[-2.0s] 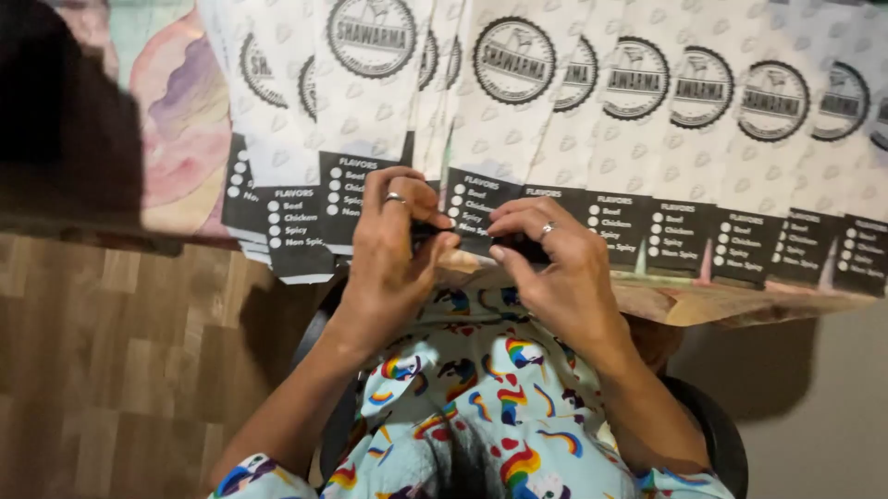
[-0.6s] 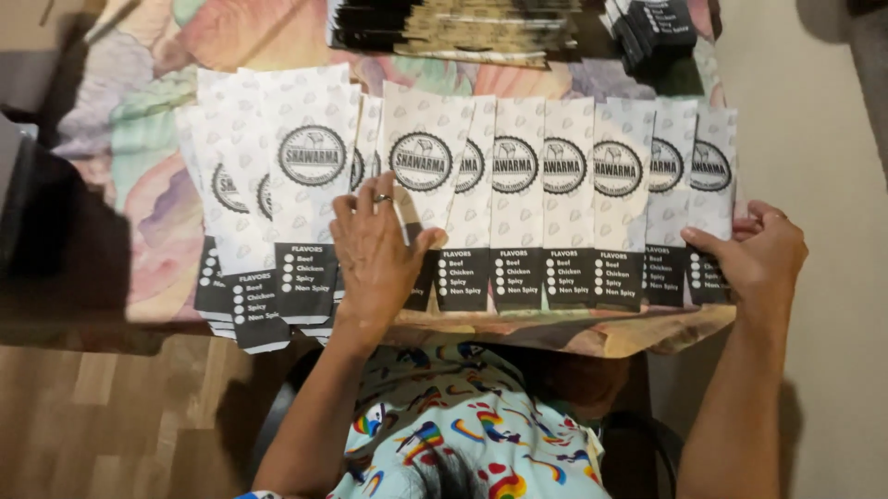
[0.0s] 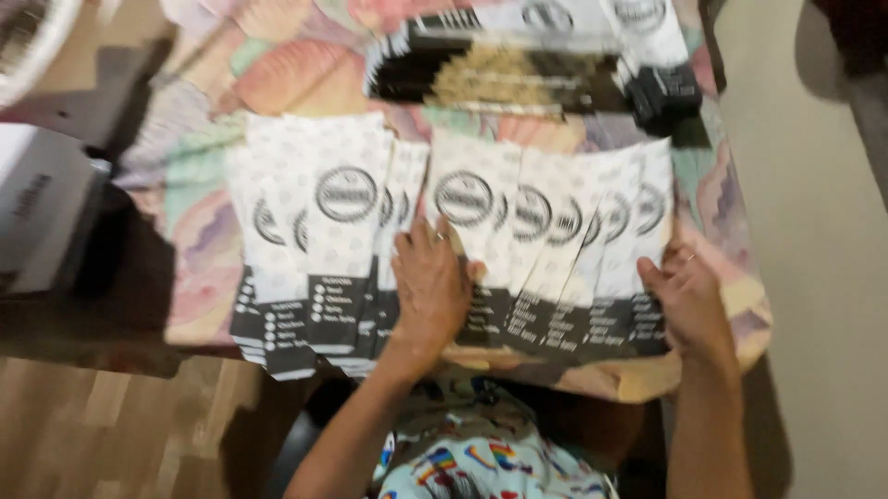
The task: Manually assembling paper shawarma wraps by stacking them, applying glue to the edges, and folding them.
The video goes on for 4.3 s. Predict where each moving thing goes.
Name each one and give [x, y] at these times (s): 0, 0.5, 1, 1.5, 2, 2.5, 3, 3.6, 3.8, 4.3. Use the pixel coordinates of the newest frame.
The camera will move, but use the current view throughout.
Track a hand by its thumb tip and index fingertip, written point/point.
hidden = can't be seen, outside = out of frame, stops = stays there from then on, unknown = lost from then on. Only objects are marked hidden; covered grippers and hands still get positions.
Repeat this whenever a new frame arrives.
stack of folded shawarma wrappers: [551, 247] [533, 250] [521, 261] [519, 265] [529, 246] [513, 248] [512, 254] [515, 250] [516, 241] [545, 237]
left hand: [475, 265]/[440, 217] [488, 279]/[453, 235] [492, 301]/[455, 298] [513, 294]/[476, 263] [503, 283]/[471, 249] [511, 283]/[476, 248] [515, 289]/[484, 251] [511, 285]/[484, 252] [513, 281]/[485, 244] [521, 223]/[501, 218]
right hand: [641, 263]/[649, 255] [595, 274]/[608, 243] [589, 281]/[603, 228] [532, 282]/[545, 243] [577, 220]/[600, 247] [549, 240]/[573, 193] [521, 254]/[555, 212] [494, 252]/[527, 225] [512, 253]/[527, 219] [608, 244]/[610, 245]

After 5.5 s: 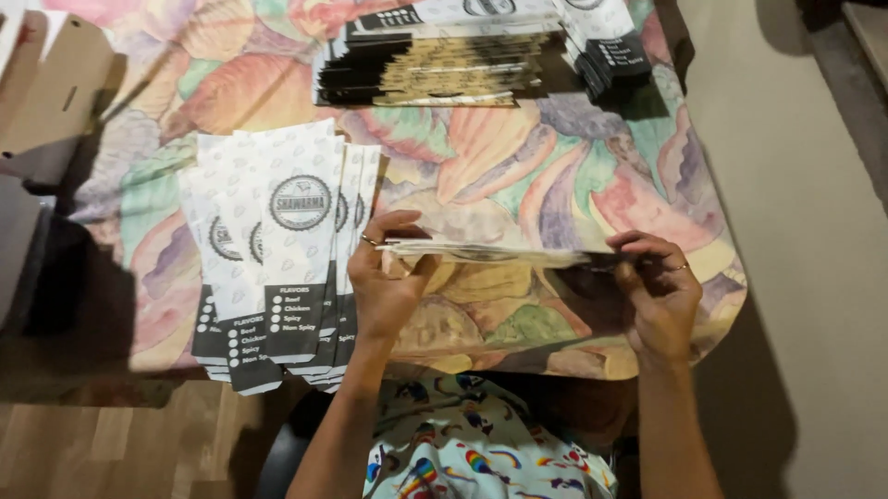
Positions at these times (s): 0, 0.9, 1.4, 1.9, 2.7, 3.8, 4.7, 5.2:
stack of folded shawarma wrappers: [502, 255] [528, 251] stops
left hand: [444, 254]/[418, 215] [470, 252]/[441, 197] [471, 248]/[443, 203] stops
right hand: [613, 262]/[632, 247] [712, 264]/[663, 206] [670, 265]/[672, 262] [666, 266]/[664, 265] [653, 282]/[685, 256] [651, 273]/[656, 273] [656, 290]/[657, 269] [648, 282]/[657, 283]

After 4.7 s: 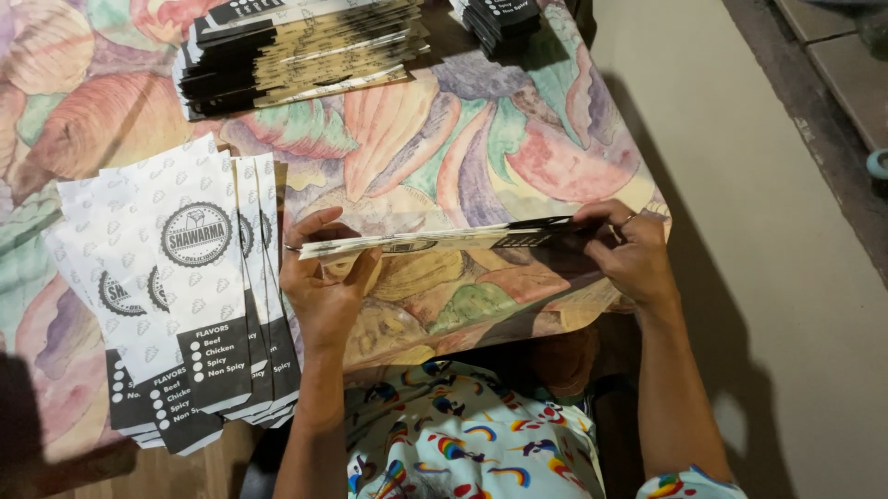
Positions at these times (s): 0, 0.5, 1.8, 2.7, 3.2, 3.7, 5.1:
right hand: [583, 240]/[578, 219] [571, 235]/[579, 235] [598, 230]/[595, 223] [597, 229]/[590, 222] [593, 232]/[588, 226] [584, 245]/[586, 223] [583, 228]/[585, 218]

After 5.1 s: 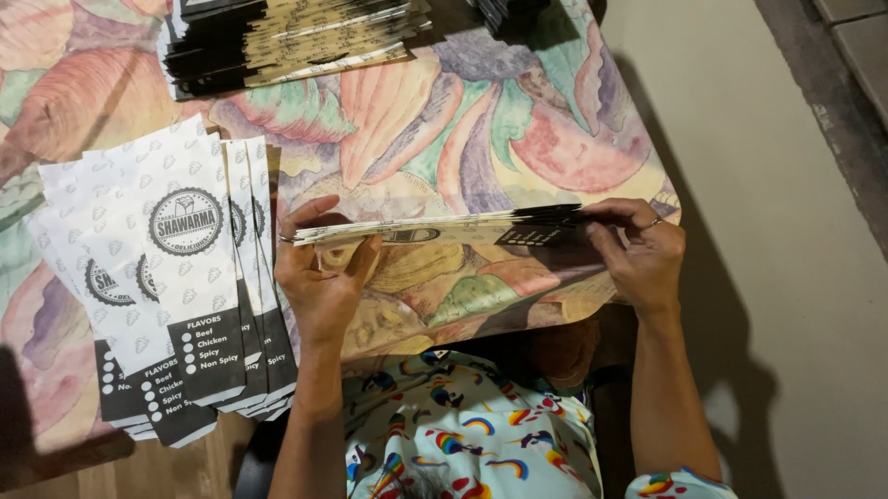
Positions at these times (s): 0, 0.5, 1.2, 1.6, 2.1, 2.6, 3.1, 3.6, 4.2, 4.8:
stack of folded shawarma wrappers: [440, 227] [440, 225] [442, 225] [442, 222] [435, 240] [285, 435] hidden hidden [454, 337] [439, 246]
left hand: [379, 235]/[331, 199] [381, 234]/[332, 198] [379, 235]/[330, 199] [376, 235]/[339, 204] [372, 249]/[342, 210] [623, 400]/[601, 341] [531, 332]/[520, 363] [553, 316]/[561, 326] [461, 263]/[510, 239] [422, 256]/[395, 214]
right hand: [590, 220]/[592, 209] [591, 217]/[588, 214] [589, 213]/[585, 206] [555, 235]/[561, 221] [565, 240]/[570, 225] [598, 344]/[646, 287] [615, 328]/[653, 293] [586, 323]/[593, 316] [665, 259]/[688, 227] [552, 229]/[575, 193]

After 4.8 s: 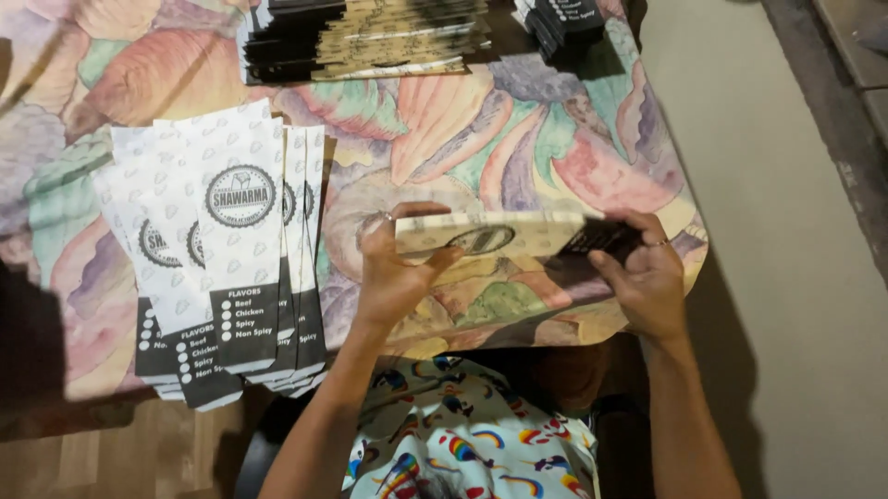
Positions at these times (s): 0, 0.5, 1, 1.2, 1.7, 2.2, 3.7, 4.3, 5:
stack of folded shawarma wrappers: [513, 236] [569, 189] outside outside [495, 12] [495, 12] hidden hidden hidden
white and black shawarma wrapper: hidden hidden hidden hidden hidden [400, 218] [529, 190] [534, 184] [533, 184]
small bunch of shawarma wrappers: hidden hidden hidden hidden hidden [388, 208] [414, 198] stops
white and black shawarma wrapper: hidden hidden hidden hidden [251, 232] [337, 198] [361, 189] stops
left hand: [464, 256]/[446, 213] [340, 221]/[341, 199] [116, 313]/[172, 347] [166, 302]/[158, 306] [283, 290]/[193, 280] [355, 279]/[330, 259] [543, 298]/[544, 294] [544, 288]/[541, 296] [526, 298]/[535, 286]
right hand: [587, 247]/[614, 215] [654, 196]/[631, 174] outside outside [552, 120]/[543, 134] [451, 263]/[440, 255] [579, 260]/[580, 270] [562, 285]/[567, 288] [568, 288]/[571, 284]

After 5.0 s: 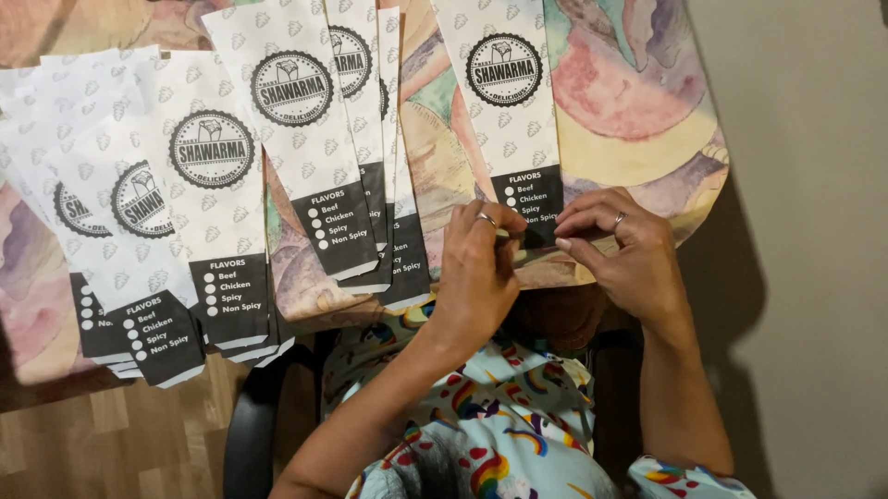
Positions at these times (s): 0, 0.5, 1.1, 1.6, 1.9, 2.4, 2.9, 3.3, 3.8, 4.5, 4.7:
white and black shawarma wrapper: [511, 114] [512, 113] [551, 101] [658, 67] stops
small bunch of shawarma wrappers: [375, 139] [375, 139] [375, 139] [373, 140] [373, 150] [384, 140] [486, 102] stops
left hand: [509, 251]/[517, 238] [504, 251]/[518, 230] [503, 248]/[517, 249] [394, 232]/[374, 194] [372, 219]/[294, 177] [359, 227]/[309, 186] [517, 253]/[520, 236] [541, 254]/[541, 243] [543, 251]/[538, 250] [533, 244]/[534, 243] [519, 250]/[533, 242]
right hand: [557, 238]/[560, 233] [566, 216]/[573, 204] [598, 184]/[615, 170] [695, 148]/[710, 137] [661, 166]/[666, 159] [437, 271]/[443, 262] [549, 231]/[565, 213] [559, 242]/[565, 238] [556, 244]/[559, 246] [551, 232]/[559, 230] [567, 233]/[566, 230]

